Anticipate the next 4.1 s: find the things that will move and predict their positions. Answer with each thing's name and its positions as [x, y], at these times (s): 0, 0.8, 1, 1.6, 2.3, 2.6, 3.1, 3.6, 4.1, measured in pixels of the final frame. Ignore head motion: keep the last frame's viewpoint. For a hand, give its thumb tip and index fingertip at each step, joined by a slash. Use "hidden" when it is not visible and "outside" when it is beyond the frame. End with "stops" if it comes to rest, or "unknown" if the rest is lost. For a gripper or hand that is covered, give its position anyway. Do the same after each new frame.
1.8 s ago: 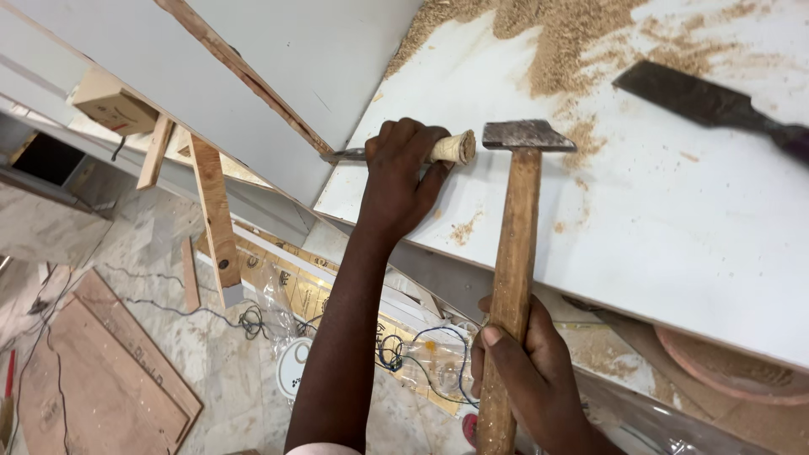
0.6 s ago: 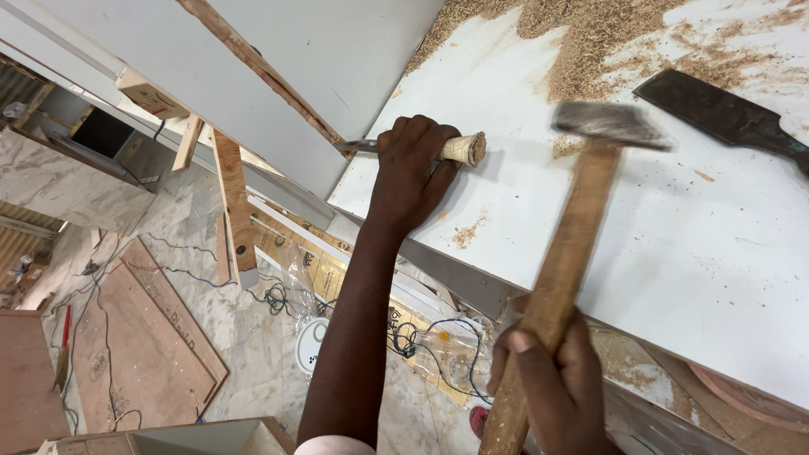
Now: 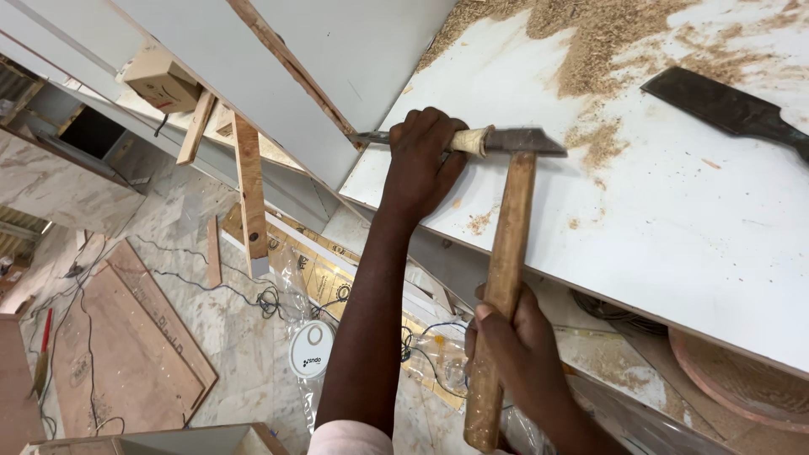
wooden-handled hammer: [506, 259] [553, 253] [560, 248] [570, 246] [548, 258] [578, 250] [705, 251] [511, 273] [549, 264]
left hand: [463, 157]/[464, 134] [464, 166]/[469, 145] [464, 165]/[466, 143] [465, 161]/[461, 143] [465, 167]/[468, 145] [462, 166]/[466, 144] [459, 161]/[461, 143] [464, 164]/[467, 145] [459, 168]/[464, 151]
right hand: [504, 311]/[495, 305] [521, 319]/[514, 296] [527, 315]/[518, 295] [535, 309]/[522, 295] [518, 324]/[510, 301] [536, 326]/[531, 298] [563, 325]/[563, 306] [489, 314]/[485, 302] [521, 326]/[513, 307]

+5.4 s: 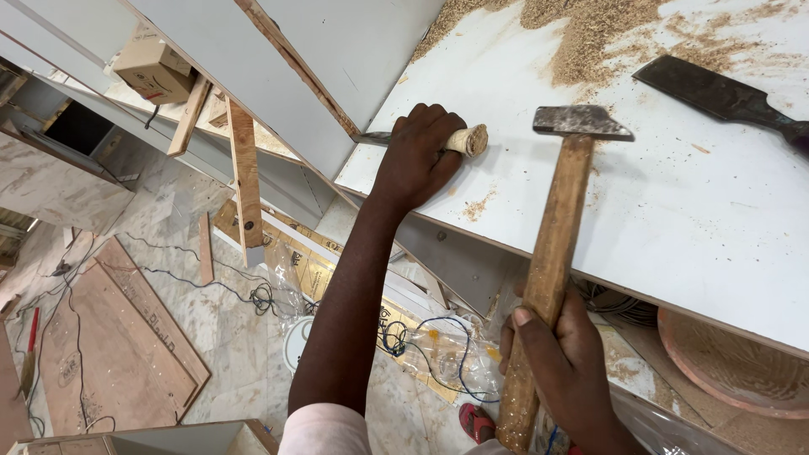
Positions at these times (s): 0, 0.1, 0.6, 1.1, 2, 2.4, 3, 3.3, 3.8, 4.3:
wooden-handled hammer: [555, 246] [567, 241] [533, 245] [573, 235] [585, 239] [555, 240] [575, 231] [564, 235] [533, 253] [551, 241]
narrow chisel with green and cream handle: [421, 139] [421, 139] [421, 138] [421, 142] [418, 143] [417, 141] [419, 141] [418, 139] [415, 133] [402, 127]
right hand: [524, 312]/[518, 293] [536, 312]/[529, 293] [514, 301]/[510, 286] [532, 308]/[525, 291] [545, 310]/[539, 291] [524, 306]/[519, 289] [528, 303]/[524, 286] [519, 303]/[513, 289] [520, 311]/[511, 302] [531, 309]/[523, 295]

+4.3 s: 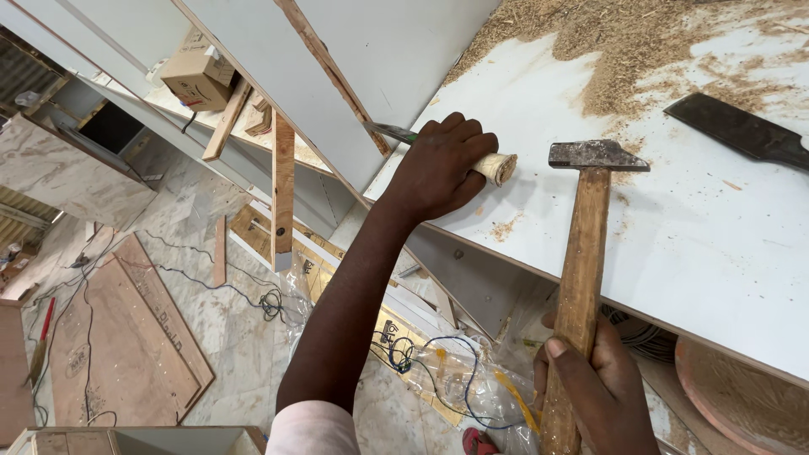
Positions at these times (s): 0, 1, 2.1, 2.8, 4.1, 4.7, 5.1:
wooden-handled hammer: [580, 272] [592, 252] [530, 262] [569, 246] [650, 246] [661, 210] [542, 220]
narrow chisel with green and cream handle: [440, 148] [435, 145] [430, 141] [440, 149] [469, 151] [454, 169] [397, 192]
long plywood strip: [283, 183] [283, 183] [283, 183] [283, 183] [283, 183] [283, 183] [270, 163]
left hand: [478, 175]/[488, 153] [479, 166]/[481, 149] [471, 159]/[473, 142] [475, 175]/[485, 152] [515, 178]/[523, 143] [468, 178]/[455, 160] [267, 235]/[266, 235]
right hand: [556, 339]/[547, 324] [560, 331]/[555, 312] [516, 331]/[514, 314] [533, 330]/[533, 307] [637, 324]/[667, 323] [684, 236]/[741, 207] [416, 252]/[438, 219]

